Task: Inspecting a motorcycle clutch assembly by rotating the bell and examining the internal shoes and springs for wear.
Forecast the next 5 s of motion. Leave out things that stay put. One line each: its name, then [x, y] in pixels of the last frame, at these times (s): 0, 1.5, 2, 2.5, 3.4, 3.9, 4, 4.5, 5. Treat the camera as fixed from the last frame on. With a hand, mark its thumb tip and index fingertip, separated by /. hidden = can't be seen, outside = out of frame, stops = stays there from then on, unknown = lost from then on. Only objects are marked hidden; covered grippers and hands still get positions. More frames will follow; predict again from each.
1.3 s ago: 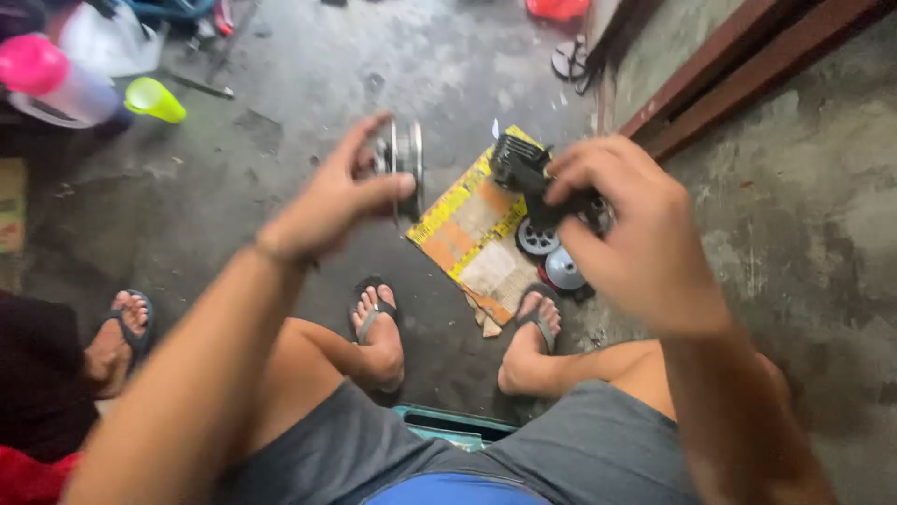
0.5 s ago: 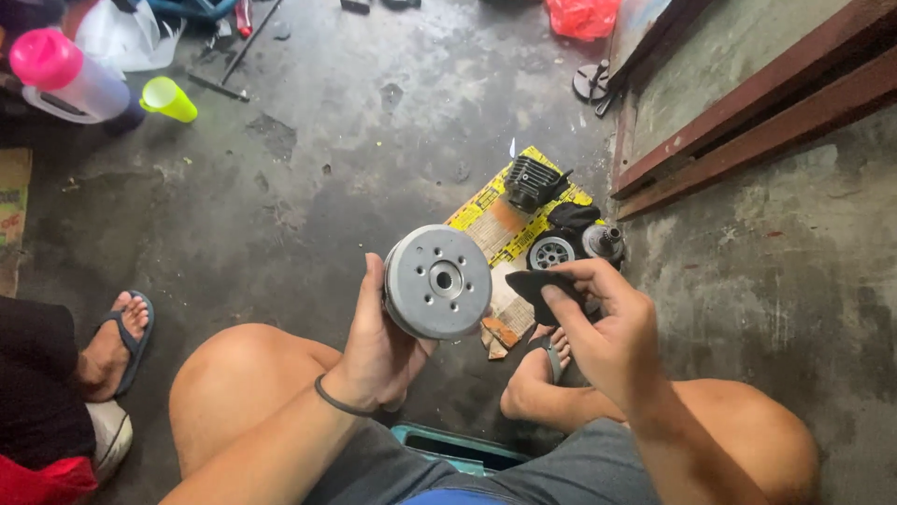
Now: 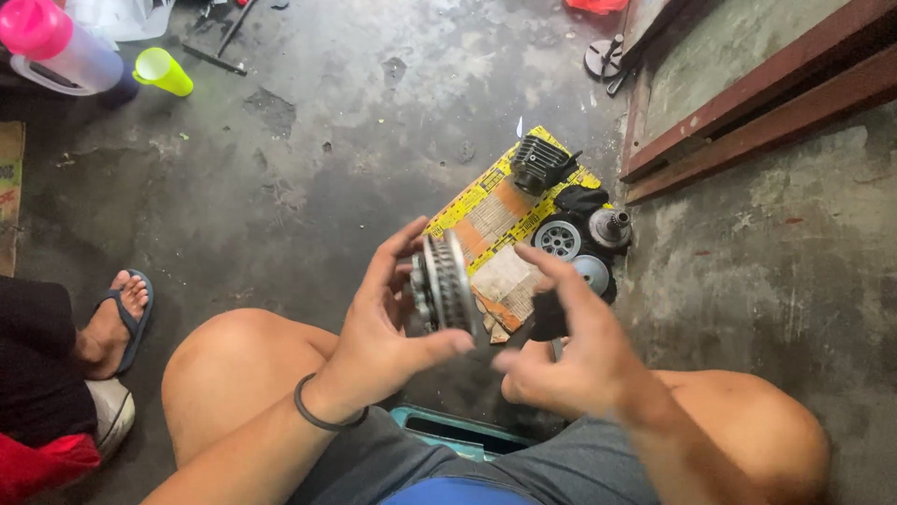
round metal clutch assembly: [443, 290] [451, 271] [525, 274] [491, 285] [504, 291] [509, 299] [514, 297] [504, 292] [503, 293]
black sandpaper piece: [541, 320] [551, 317] [556, 333] [560, 348] hidden hidden hidden hidden hidden
left hand: [469, 342]/[422, 222] [466, 283]/[442, 243] [384, 260]/[470, 227] [478, 323]/[488, 261] [507, 346]/[495, 253] [512, 356]/[486, 278] [517, 351]/[489, 271] [517, 335]/[498, 251] [517, 340]/[501, 242]
right hand: [504, 359]/[521, 249] [495, 317]/[511, 279] [562, 285]/[555, 270] [538, 289]/[516, 275] [545, 293]/[537, 264] [547, 296]/[543, 265] [550, 291]/[543, 267] [538, 297]/[535, 262] [537, 295]/[537, 266]

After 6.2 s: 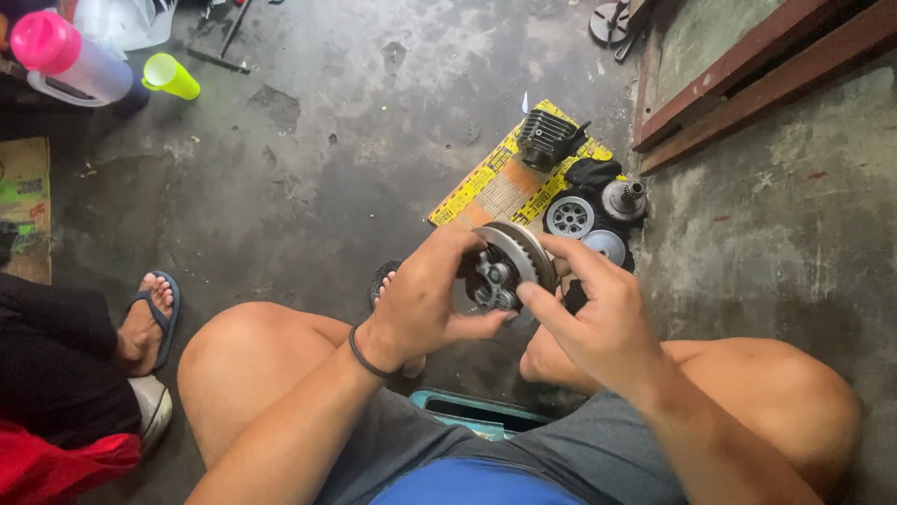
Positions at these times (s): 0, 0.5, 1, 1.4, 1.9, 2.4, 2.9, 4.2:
round metal clutch assembly: [507, 274] [515, 287] [480, 300] [489, 262] [484, 274] [476, 264] [514, 265] [534, 297]
black sandpaper piece: [573, 297] [562, 308] [522, 319] hidden hidden hidden hidden hidden
left hand: [518, 309]/[490, 240] [501, 312]/[483, 247] [446, 203]/[506, 229] [450, 197]/[479, 229] [451, 202]/[474, 241] [422, 199]/[460, 227] [520, 298]/[516, 237] [559, 333]/[532, 326]
right hand: [521, 282]/[528, 239] [506, 381]/[536, 210] [471, 373]/[487, 234] [470, 300]/[515, 278] [474, 306]/[505, 280] [462, 309]/[501, 271] [520, 282]/[525, 242] [567, 230]/[530, 267]

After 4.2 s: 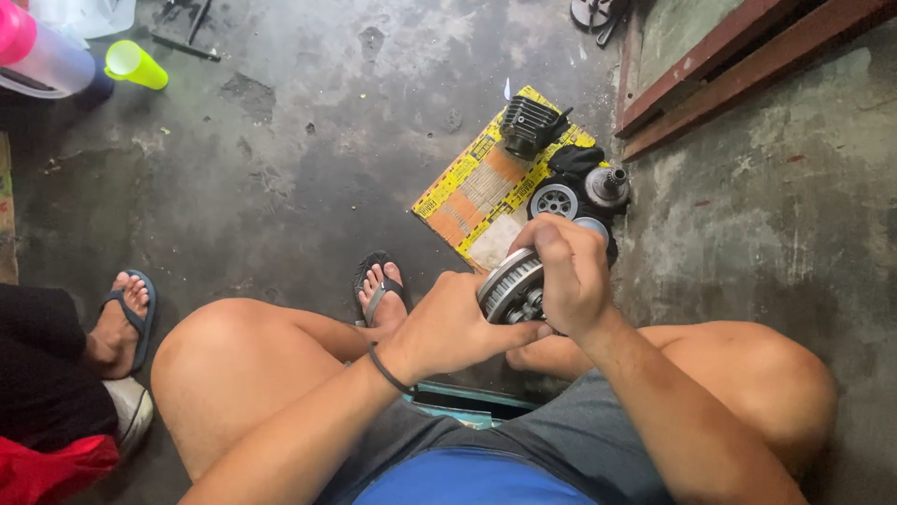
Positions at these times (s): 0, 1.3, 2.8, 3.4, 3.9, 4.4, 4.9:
round metal clutch assembly: [514, 289] [514, 273] [490, 249] [484, 251] [497, 228] [478, 248] [497, 238]
left hand: [541, 325]/[514, 318] [538, 312]/[521, 307] [513, 271]/[502, 276] [507, 272]/[495, 271] [508, 255]/[486, 218] [443, 245]/[466, 206] [475, 240]/[471, 181]
right hand: [546, 221]/[510, 259] [575, 203]/[531, 241] [518, 193]/[499, 223] [513, 197]/[495, 217] [539, 179]/[519, 201] [542, 242]/[493, 246] [493, 269]/[529, 266]

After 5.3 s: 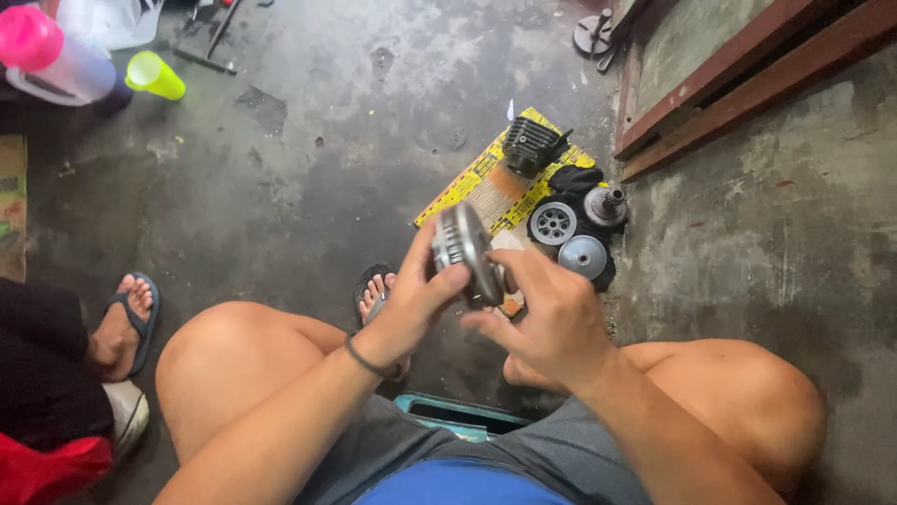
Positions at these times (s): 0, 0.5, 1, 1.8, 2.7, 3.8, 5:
round metal clutch assembly: [465, 255] [460, 279] [467, 276] [469, 285] [485, 280] [471, 285] [470, 288]
black sandpaper piece: [527, 310] [518, 316] [507, 312] [512, 321] [528, 301] [525, 354] hidden
left hand: [468, 269]/[459, 209] [472, 313]/[469, 220] [479, 326]/[486, 239] [485, 334]/[477, 229] [486, 354]/[482, 218] [471, 352]/[481, 224] [479, 356]/[480, 216]
right hand: [461, 310]/[490, 254] [479, 375]/[492, 212] [466, 348]/[481, 225] [474, 362]/[483, 231] [488, 317]/[482, 238] [480, 298]/[469, 261] [474, 299]/[470, 243]

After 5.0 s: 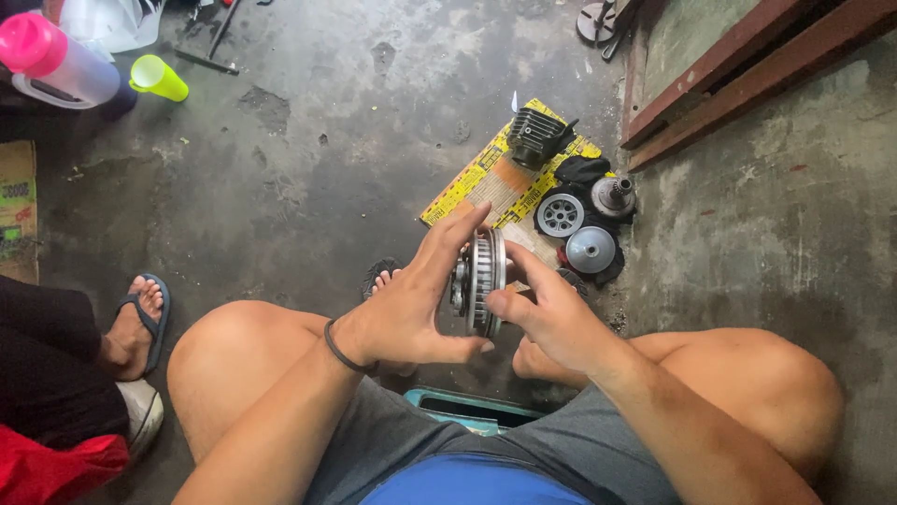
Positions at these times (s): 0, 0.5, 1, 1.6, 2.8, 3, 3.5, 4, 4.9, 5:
left hand: [490, 349]/[488, 207] [497, 348]/[500, 221] [489, 354]/[497, 224] [488, 355]/[491, 215] [491, 350]/[489, 210] [489, 344]/[493, 212] [490, 345]/[489, 211] [489, 343]/[487, 210] stops
right hand: [483, 292]/[478, 236] [491, 298]/[481, 240] [482, 307]/[475, 234] [495, 297]/[479, 245] stops

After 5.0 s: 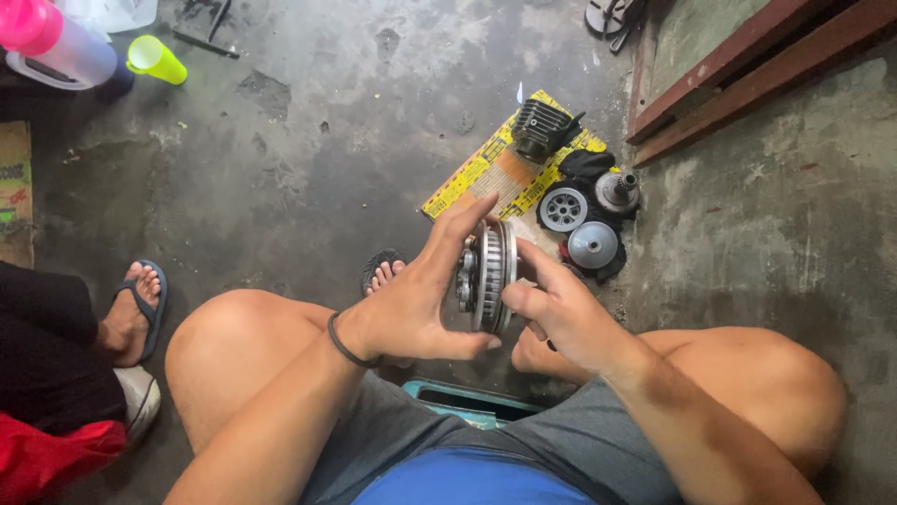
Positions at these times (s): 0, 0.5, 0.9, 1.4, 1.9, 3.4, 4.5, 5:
black sandpaper piece: [549, 344] hidden hidden hidden [545, 338] hidden hidden [548, 296]
left hand: [496, 347]/[497, 196] [501, 343]/[502, 197] [498, 340]/[498, 196] [495, 347]/[502, 202] [497, 351]/[496, 200] [499, 345]/[505, 209] [501, 351]/[480, 179] [463, 257]/[502, 217]
right hand: [503, 291]/[486, 240] [494, 289]/[482, 234] [495, 289]/[483, 239] [495, 295]/[486, 241] [511, 290]/[483, 256] [496, 292]/[487, 230] [496, 322]/[509, 215] [495, 329]/[514, 205]

